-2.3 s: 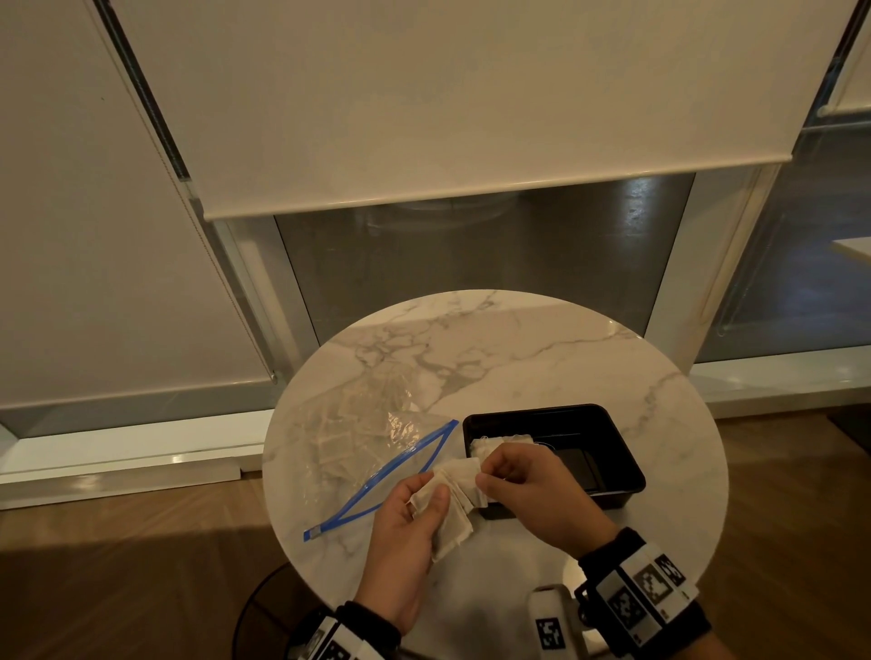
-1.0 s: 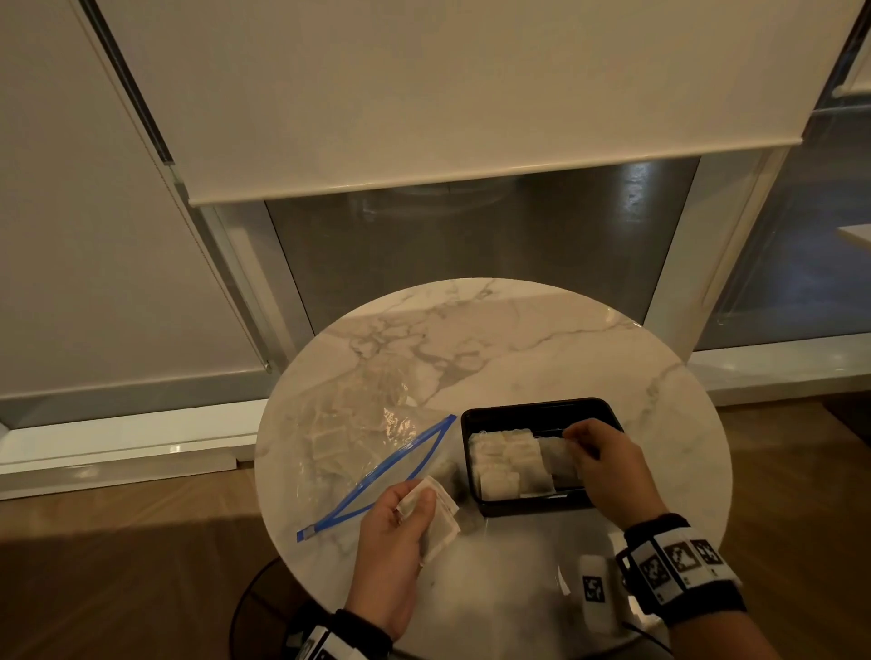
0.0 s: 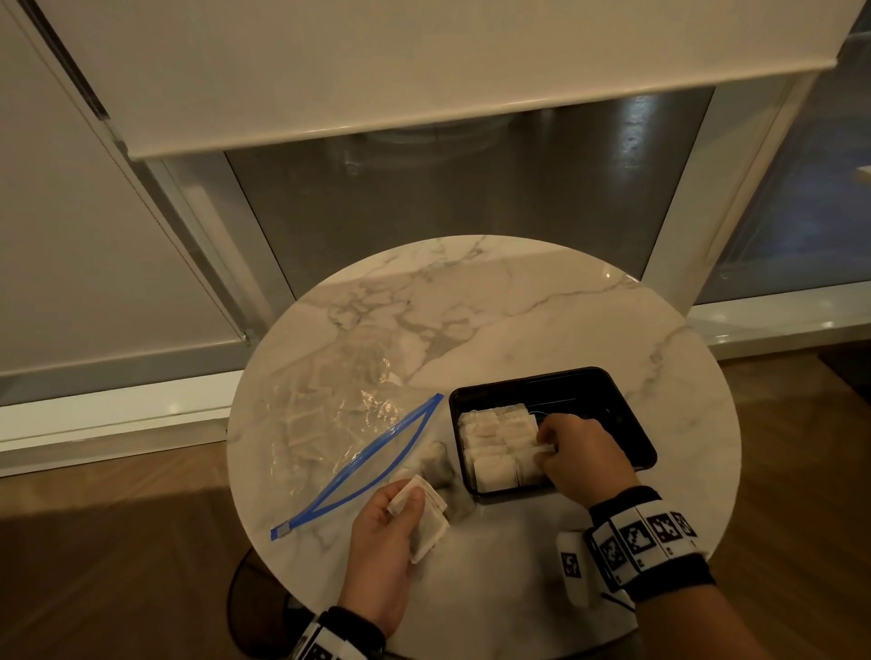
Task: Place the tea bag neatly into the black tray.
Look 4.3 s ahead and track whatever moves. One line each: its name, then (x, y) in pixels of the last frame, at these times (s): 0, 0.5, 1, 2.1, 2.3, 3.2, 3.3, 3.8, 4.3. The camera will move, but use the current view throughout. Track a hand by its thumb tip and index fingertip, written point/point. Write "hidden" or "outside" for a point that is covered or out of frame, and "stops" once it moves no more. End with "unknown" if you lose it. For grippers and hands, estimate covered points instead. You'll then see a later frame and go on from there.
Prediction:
white tea bag: hidden hidden hidden (460, 482) (502, 433) (551, 420) (549, 430) (538, 447) (529, 460)
left hand: (419, 493)/(425, 484) (412, 491)/(416, 478) (413, 488)/(415, 476) (442, 491)/(429, 464) (428, 488)/(417, 464) (418, 484)/(410, 465) stops
right hand: (542, 448)/(539, 437) (545, 448)/(539, 431) (535, 434)/(535, 423) (471, 454)/(471, 464) (518, 415)/(517, 423) (570, 408)/(565, 412) (569, 412)/(562, 415) (555, 426)/(536, 420) (537, 444)/(528, 441)

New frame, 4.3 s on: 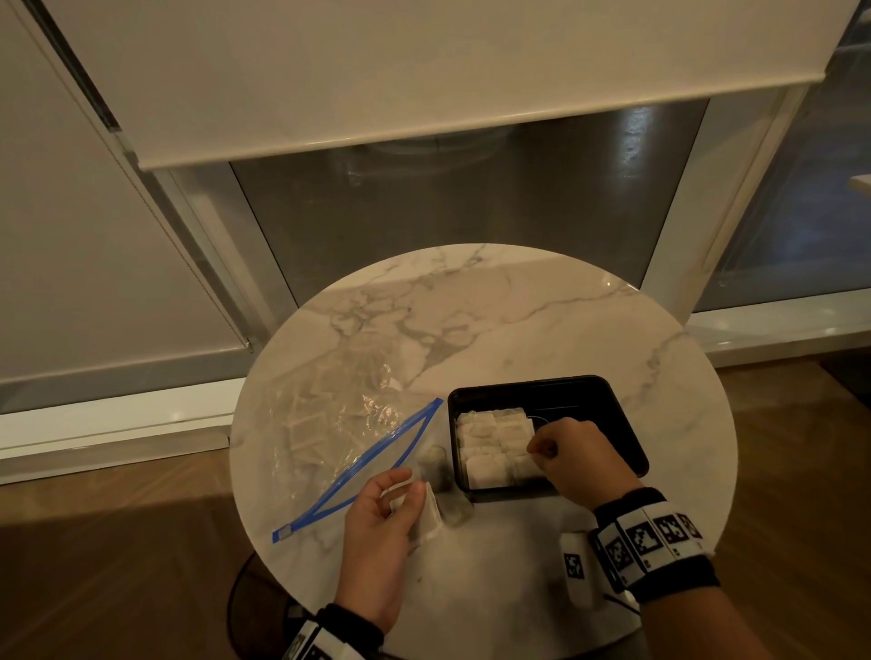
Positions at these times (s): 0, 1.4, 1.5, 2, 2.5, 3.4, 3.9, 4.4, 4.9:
white tea bag: (425, 512) (431, 511) (433, 510) (452, 490) (474, 459) (561, 418) (545, 413) (540, 418) (538, 418)
left hand: (420, 484)/(413, 468) (426, 486)/(419, 471) (427, 486)/(420, 471) (444, 466)/(440, 450) (457, 452)/(448, 435) (493, 475)/(496, 473) (492, 480)/(494, 483) stops
right hand: (535, 448)/(526, 445) (537, 453)/(540, 446) (539, 452)/(539, 448) (481, 446)/(482, 449) (486, 437)/(486, 446) (592, 404)/(566, 402) (557, 396)/(551, 392) (562, 411)/(551, 406) (548, 421)/(542, 419)

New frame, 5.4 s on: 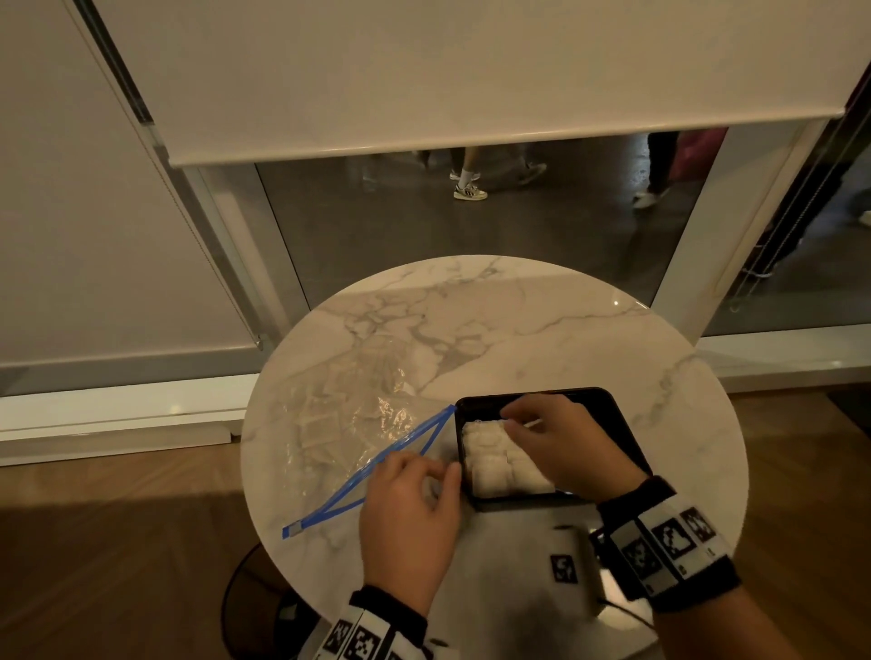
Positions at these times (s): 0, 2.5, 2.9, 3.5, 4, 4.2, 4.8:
clear zip bag with blue seal: (350, 430) hidden (331, 400) (339, 415) (354, 441) stops
large bunch of white tea bags: hidden hidden hidden (309, 462) (449, 472) (482, 496) (502, 513)

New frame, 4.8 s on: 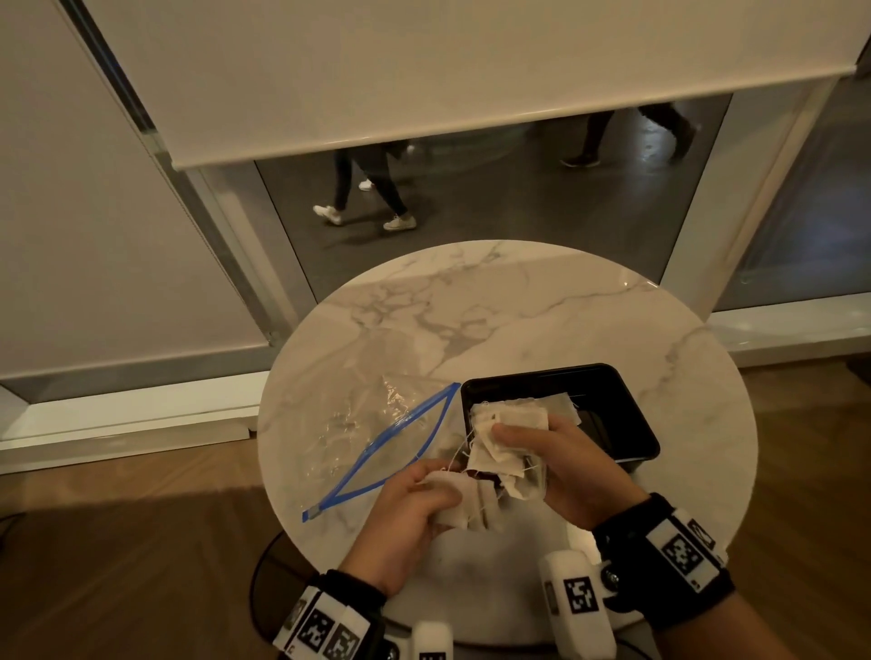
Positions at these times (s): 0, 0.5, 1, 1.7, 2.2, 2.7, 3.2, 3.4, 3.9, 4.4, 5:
large bunch of white tea bags: (493, 465) (474, 503) (466, 518) (464, 516) (487, 519) stops
white tea bag: hidden hidden hidden (511, 489) (515, 484) (512, 452) (515, 443) (523, 442) (580, 407) (564, 410) (561, 413)
left hand: (453, 499)/(462, 472) (423, 496)/(417, 473) (420, 517)/(416, 486) (418, 509)/(420, 483) (421, 467)/(414, 449) (497, 448)/(497, 438) (514, 450)/(516, 430) (514, 442)/(515, 427) (501, 448)/(509, 444) (492, 443)/(500, 444) (487, 443)/(496, 442)
right hand: (494, 431)/(482, 426) (500, 481)/(486, 461) (490, 491)/(479, 483) (510, 493)/(499, 469) (517, 456)/(510, 449) (527, 440)/(522, 427) (531, 443)/(526, 438) (538, 449)/(531, 439) (608, 405)/(600, 410) (581, 413)/(589, 406) (584, 407)/(592, 404)

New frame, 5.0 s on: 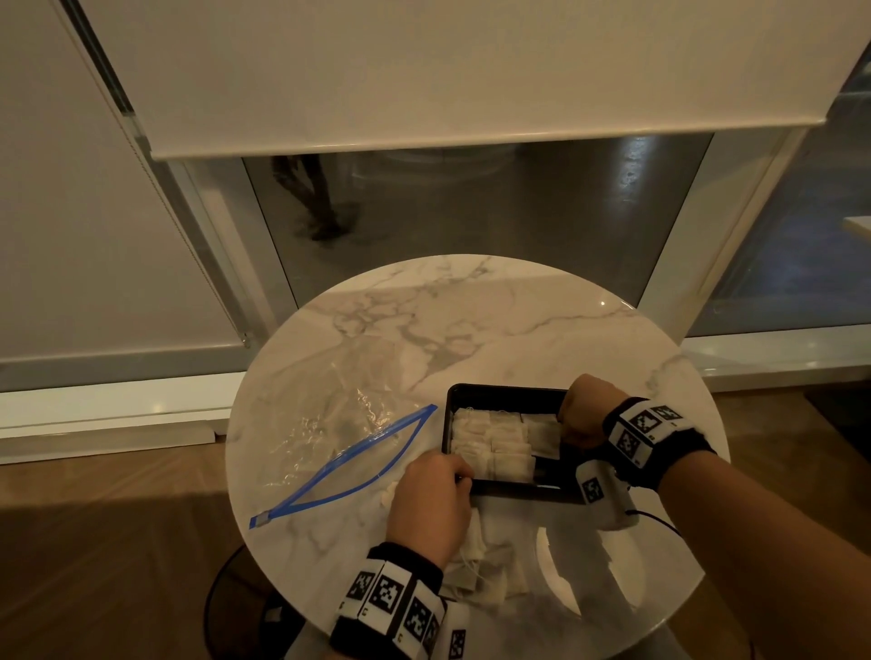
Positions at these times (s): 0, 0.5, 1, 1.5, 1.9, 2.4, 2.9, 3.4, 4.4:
white tea bag: (543, 435) (535, 429) (531, 421) (533, 424) stops
white tea bag: hidden hidden hidden hidden (461, 536) (457, 538) (459, 529) (460, 475) (484, 471)
left hand: (469, 465)/(477, 464) (470, 467)/(477, 463) (469, 466)/(478, 464) (462, 457)/(470, 450) (409, 492)/(409, 496) (398, 528)/(389, 514) (412, 495)/(408, 490) (466, 475)/(472, 471) (478, 464)/(482, 459)
right hand: (566, 431)/(573, 428) (544, 446)/(548, 450) (536, 446)/(540, 449) (540, 421)/(536, 414) (506, 476)/(504, 486) (462, 530)/(473, 542) (464, 505)/(464, 512) (479, 468)/(478, 478) (502, 452)/(502, 458)

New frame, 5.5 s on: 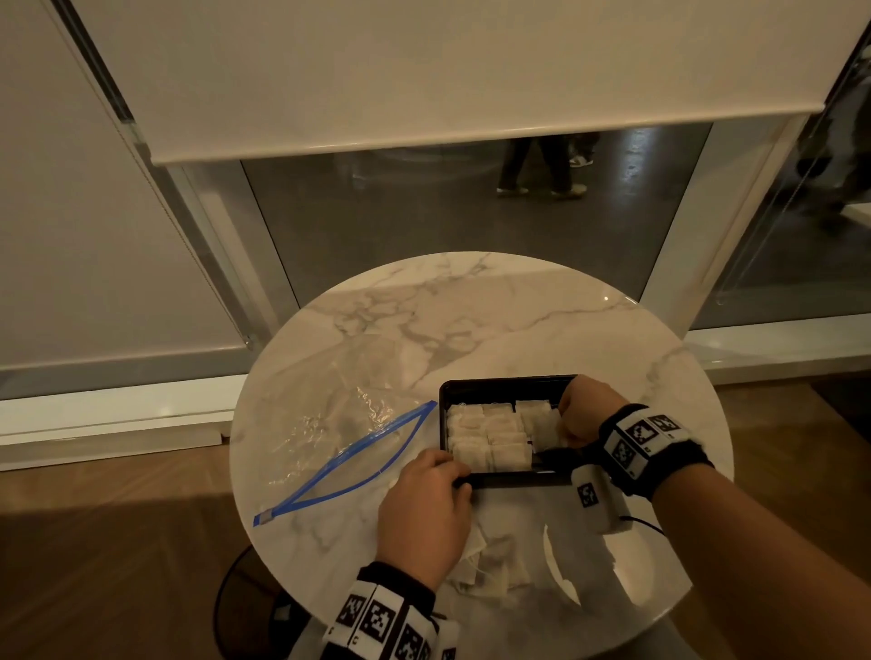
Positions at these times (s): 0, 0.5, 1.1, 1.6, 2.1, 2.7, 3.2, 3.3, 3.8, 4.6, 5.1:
white tea bag: hidden hidden hidden hidden hidden hidden hidden hidden (454, 531) (448, 522) (456, 496)
left hand: (470, 472)/(474, 457) (469, 473)/(474, 460) (470, 473)/(476, 462) (472, 474)/(475, 461) (474, 480)/(474, 461) (421, 494)/(423, 492) (422, 532)/(411, 496) (422, 532)/(413, 500) (419, 524)/(415, 522) (446, 529)/(434, 496) (458, 489)/(464, 481)
right hand: (566, 426)/(564, 425) (564, 420)/(557, 421) (561, 410)/(545, 400) (558, 419)/(535, 403) (549, 407)/(540, 412) (520, 437)/(515, 439) (492, 549)/(501, 523) (486, 565)/(498, 529) (465, 543)/(483, 546) (457, 532)/(466, 537) (482, 499)/(485, 506)

